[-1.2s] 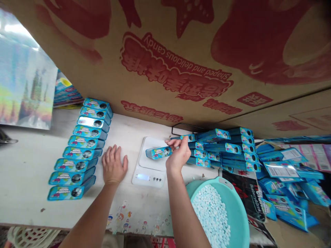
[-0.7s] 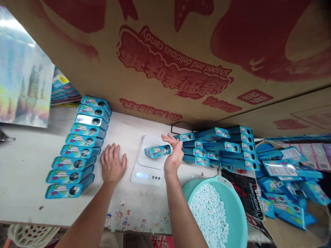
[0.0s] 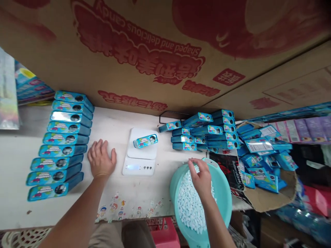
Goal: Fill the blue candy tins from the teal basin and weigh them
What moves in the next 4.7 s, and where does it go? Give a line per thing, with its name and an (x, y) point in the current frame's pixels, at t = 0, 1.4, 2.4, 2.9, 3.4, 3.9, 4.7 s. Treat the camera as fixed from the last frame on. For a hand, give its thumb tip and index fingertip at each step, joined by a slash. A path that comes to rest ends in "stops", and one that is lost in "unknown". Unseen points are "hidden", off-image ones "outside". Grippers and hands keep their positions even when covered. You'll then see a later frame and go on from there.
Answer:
blue candy tin: (146, 141) (146, 141) (217, 225) (234, 241) (221, 216) (147, 141) (146, 138)
left hand: (114, 151)/(108, 140) (114, 153)/(107, 143) (212, 244)/(241, 240) outside (235, 238)/(232, 219) (155, 151)/(146, 138) (113, 220)/(99, 199)
right hand: (190, 163)/(189, 162) (179, 165)/(179, 161) (235, 232)/(211, 215) (230, 215)/(219, 204) (233, 213)/(221, 205) (229, 241)/(212, 228) (215, 237)/(200, 230)

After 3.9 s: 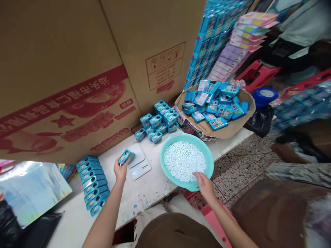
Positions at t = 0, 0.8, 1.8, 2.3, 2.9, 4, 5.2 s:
blue candy tin: (126, 157) (129, 156) (130, 155) (159, 158) (146, 164) (129, 158) (133, 185)
left hand: (129, 159)/(123, 156) (134, 204)/(125, 201) (133, 159)/(128, 155) (158, 163)/(159, 154) (148, 167)/(141, 163) (132, 184)/(122, 180) (130, 194)/(129, 187)
right hand: (197, 174)/(192, 175) (189, 177)/(188, 180) (187, 183)/(188, 184) (188, 178)/(187, 181) (190, 177)/(189, 181) (189, 179)/(188, 181) (190, 187)/(191, 187)

